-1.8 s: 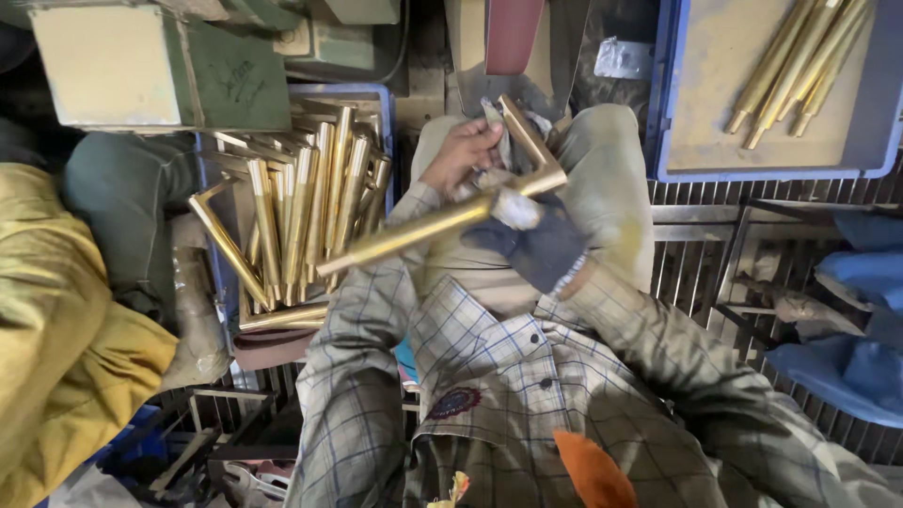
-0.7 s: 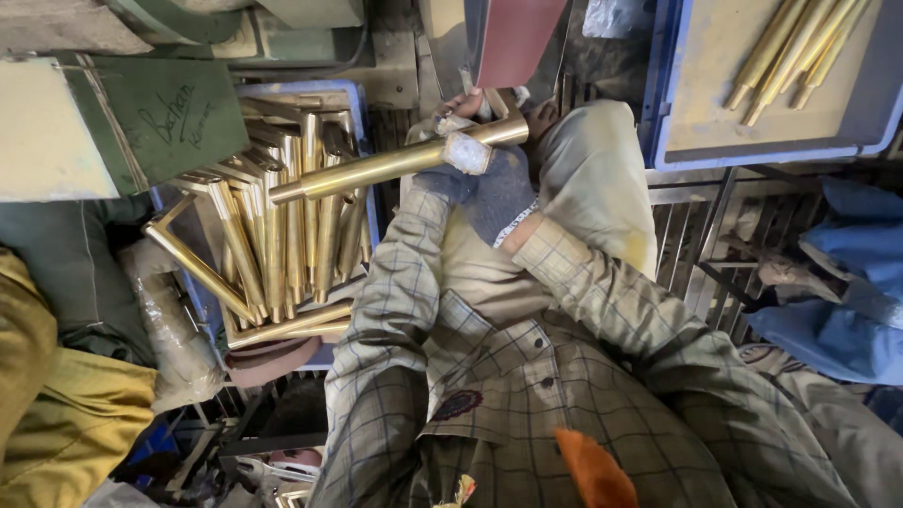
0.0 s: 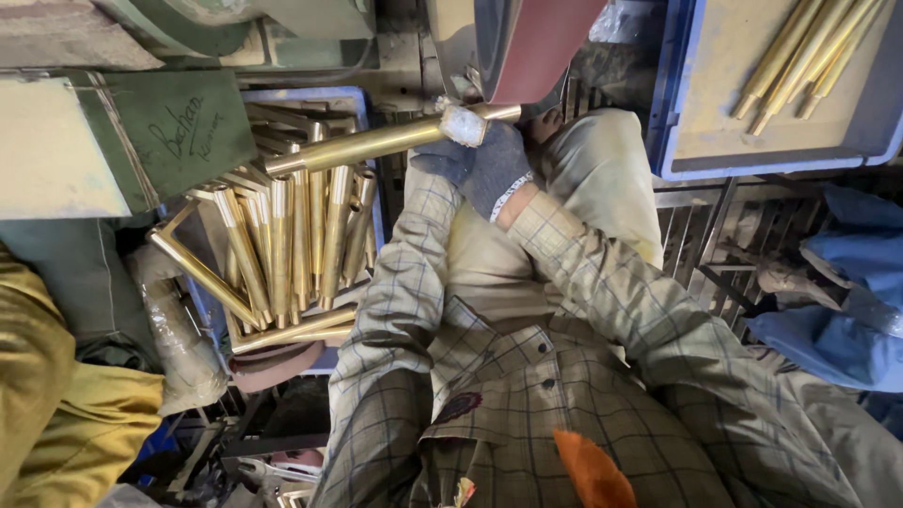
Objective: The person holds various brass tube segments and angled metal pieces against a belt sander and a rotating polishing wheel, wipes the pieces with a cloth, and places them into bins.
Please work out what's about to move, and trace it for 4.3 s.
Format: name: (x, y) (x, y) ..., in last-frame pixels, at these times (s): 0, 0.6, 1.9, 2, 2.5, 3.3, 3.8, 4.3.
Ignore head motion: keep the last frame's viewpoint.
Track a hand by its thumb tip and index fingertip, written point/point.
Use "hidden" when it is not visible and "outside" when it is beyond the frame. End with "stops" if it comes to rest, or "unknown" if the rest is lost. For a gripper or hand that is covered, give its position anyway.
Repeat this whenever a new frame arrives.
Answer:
L-shaped brass handle: (406, 135) (402, 140) (435, 326) (410, 296) (225, 251) hidden hidden hidden
grey cloth: hidden hidden (407, 302) (399, 301) (247, 280) (335, 227) (371, 191) (393, 167)
left hand: (457, 100)/(478, 91) (461, 100)/(477, 88) (427, 321)/(417, 273) (427, 325)/(404, 276) (268, 284)/(234, 271) (330, 221)/(326, 212) (375, 185)/(369, 167) (390, 160)/(388, 145)
right hand: (467, 117)/(445, 112) (471, 122)/(447, 115) (435, 339)/(438, 320) (415, 325)/(426, 305) (448, 286)/(432, 266) (485, 254)/(475, 236) (702, 126)/(716, 110) (713, 92)/(783, 86)

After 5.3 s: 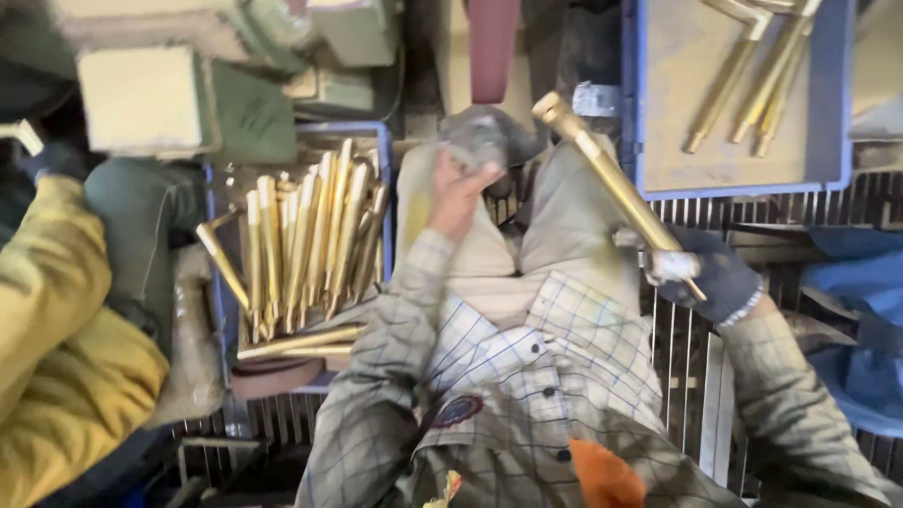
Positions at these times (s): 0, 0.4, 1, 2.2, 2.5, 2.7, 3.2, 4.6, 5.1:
L-shaped brass handle: (615, 181) (624, 218) (649, 205) (591, 172) (595, 172) (594, 169) (591, 158) (617, 141) (622, 139)
grey cloth: (476, 141) (464, 164) (481, 176) (510, 131) (514, 131) (512, 131) (514, 116) (521, 120) (521, 126)
left hand: (490, 168)/(471, 135) (491, 171)/(481, 155) (484, 210)/(477, 154) (513, 125)/(517, 124) (514, 121)/(519, 128) (513, 115)/(514, 128) (518, 114)/(521, 113) (524, 123)/(525, 127) (523, 122)/(524, 129)
right hand: (665, 260)/(640, 247) (651, 263)/(643, 222) (568, 211)/(574, 184) (514, 197)/(524, 181) (515, 200)/(530, 184) (512, 184)/(522, 177) (516, 187)/(529, 172) (564, 152)/(560, 144) (567, 153)/(561, 145)

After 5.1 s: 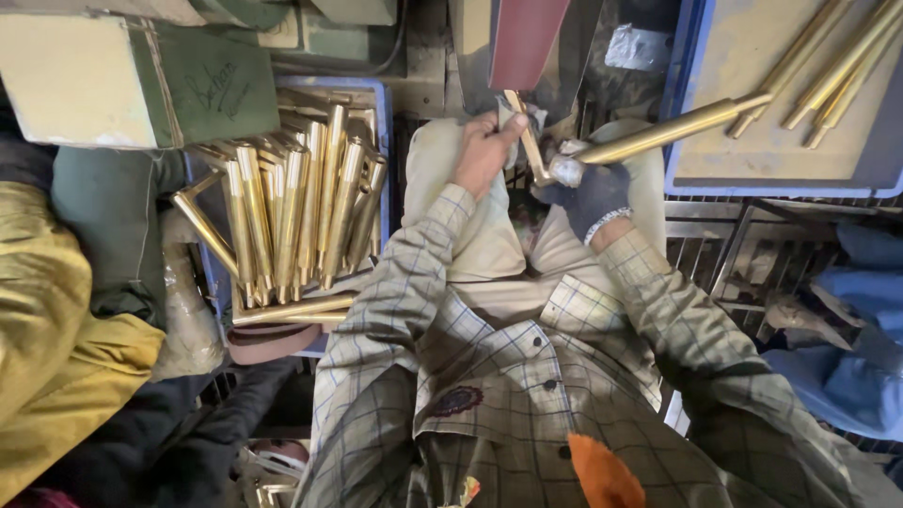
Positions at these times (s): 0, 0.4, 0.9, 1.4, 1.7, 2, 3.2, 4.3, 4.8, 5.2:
L-shaped brass handle: (635, 143) (658, 130) (684, 110) (656, 89) (662, 90) (646, 59) (714, 192) (609, 67) (684, 203) (647, 76)
grey cloth: (521, 120) (528, 116) (534, 98) (525, 128) (532, 144) (530, 144) (514, 191) (508, 119) (510, 150) (513, 121)
left hand: (523, 117)/(524, 123) (531, 128)/(533, 120) (538, 121)/(540, 113) (533, 122)/(537, 127) (539, 132)/(544, 134) (532, 125)/(536, 137) (505, 207)/(523, 185) (501, 103)/(509, 100) (512, 166)/(520, 142) (509, 113)/(515, 108)
right hand: (572, 157)/(565, 146) (574, 161)/(584, 141) (591, 140)/(607, 125) (597, 136)/(608, 113) (606, 137)/(616, 111) (606, 118)/(602, 100) (605, 238)/(615, 188) (563, 130)/(573, 105) (606, 202)/(622, 174) (595, 145)/(609, 102)

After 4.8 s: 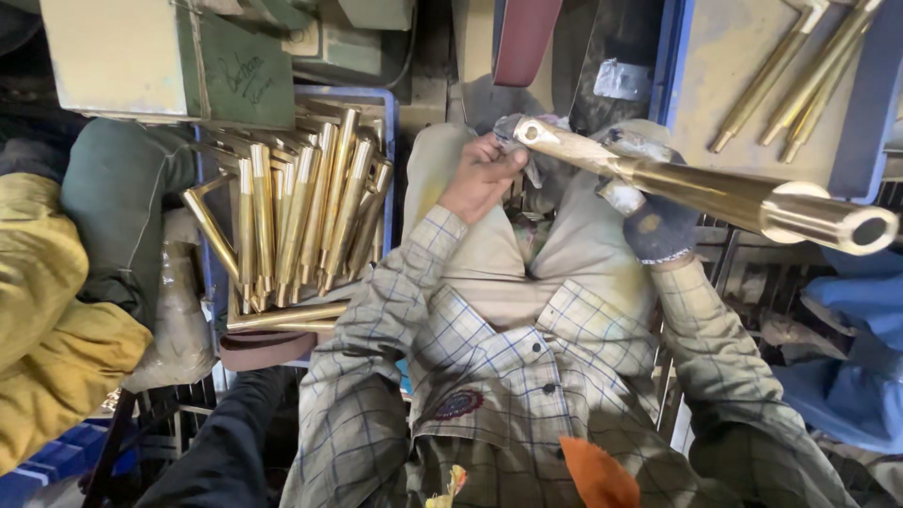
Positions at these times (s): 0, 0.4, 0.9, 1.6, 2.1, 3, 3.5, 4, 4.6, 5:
L-shaped brass handle: (677, 183) (640, 80) (595, 70) (612, 74) (589, 85) (630, 76) (716, 208) (649, 93) (608, 55) (623, 61)
grey cloth: (519, 143) (520, 125) (500, 130) (508, 127) (500, 132) (524, 118) (534, 143) (533, 122) (521, 107) (533, 106)
left hand: (521, 156)/(529, 136) (517, 118)/(522, 113) (494, 114)/(500, 110) (507, 114)/(513, 107) (500, 114)/(502, 111) (523, 102)/(528, 100) (537, 160)/(546, 140) (531, 116)/(542, 113) (516, 92)/(523, 93) (528, 91)/(537, 90)
right hand: (608, 181)/(622, 156) (597, 133)/(609, 96) (566, 109)/(582, 88) (589, 116)/(589, 102) (566, 114)/(576, 111) (589, 114)/(594, 101) (611, 215)/(632, 181) (597, 134)/(600, 121) (594, 88)/(575, 73) (590, 100)/(590, 87)

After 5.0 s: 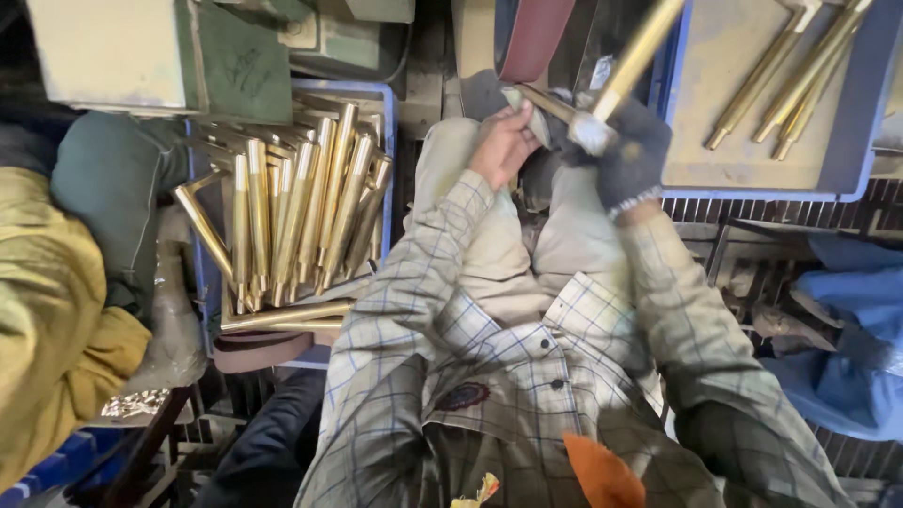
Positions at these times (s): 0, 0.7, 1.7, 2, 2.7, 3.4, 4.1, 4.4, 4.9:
L-shaped brass handle: (624, 76) (666, 302) (682, 29) outside outside outside outside outside outside
grey cloth: (529, 117) (489, 194) (450, 36) outside outside outside outside outside outside
left hand: (524, 102)/(533, 100) (491, 215)/(502, 194) (459, 71)/outside (457, 2)/outside outside outside outside outside outside
right hand: (589, 122)/(589, 107) (623, 261)/(637, 214) (628, 84)/(648, 17) outside outside outside outside outside outside

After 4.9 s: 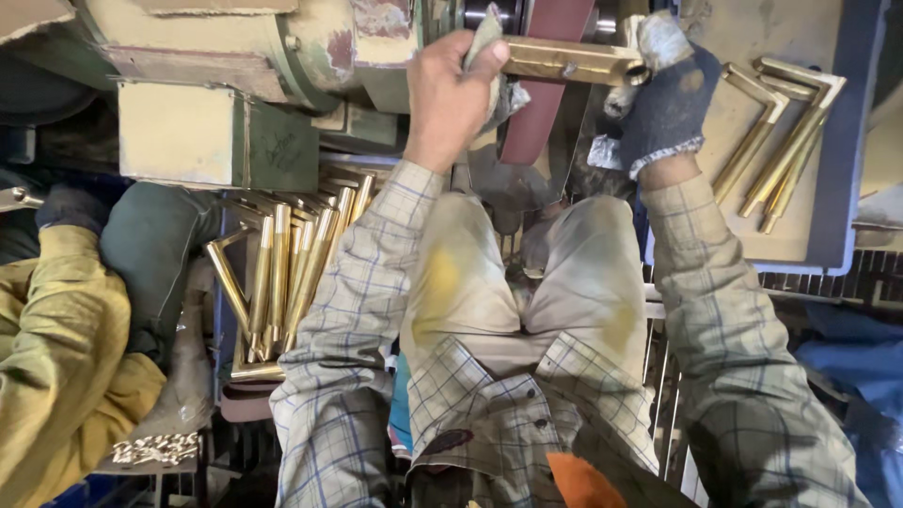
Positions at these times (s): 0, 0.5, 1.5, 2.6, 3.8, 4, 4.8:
L-shaped brass handle: (618, 62) (635, 57) (667, 137) (480, 264) (453, 103) (462, 56) outside
grey cloth: (495, 73) (504, 68) (477, 218) hidden (433, 148) (424, 65) outside
left hand: (496, 44)/(486, 59) (507, 32)/(490, 48) (480, 242)/(475, 187) (492, 319)/(480, 280) (481, 170)/(474, 128) (475, 98)/(465, 42) outside
right hand: (647, 29)/(631, 34) (645, 97)/(664, 52) (613, 179)/(641, 131) (506, 314)/(510, 270) (612, 168)/(577, 147) (588, 148)/(612, 83) (626, 46)/(648, 21)

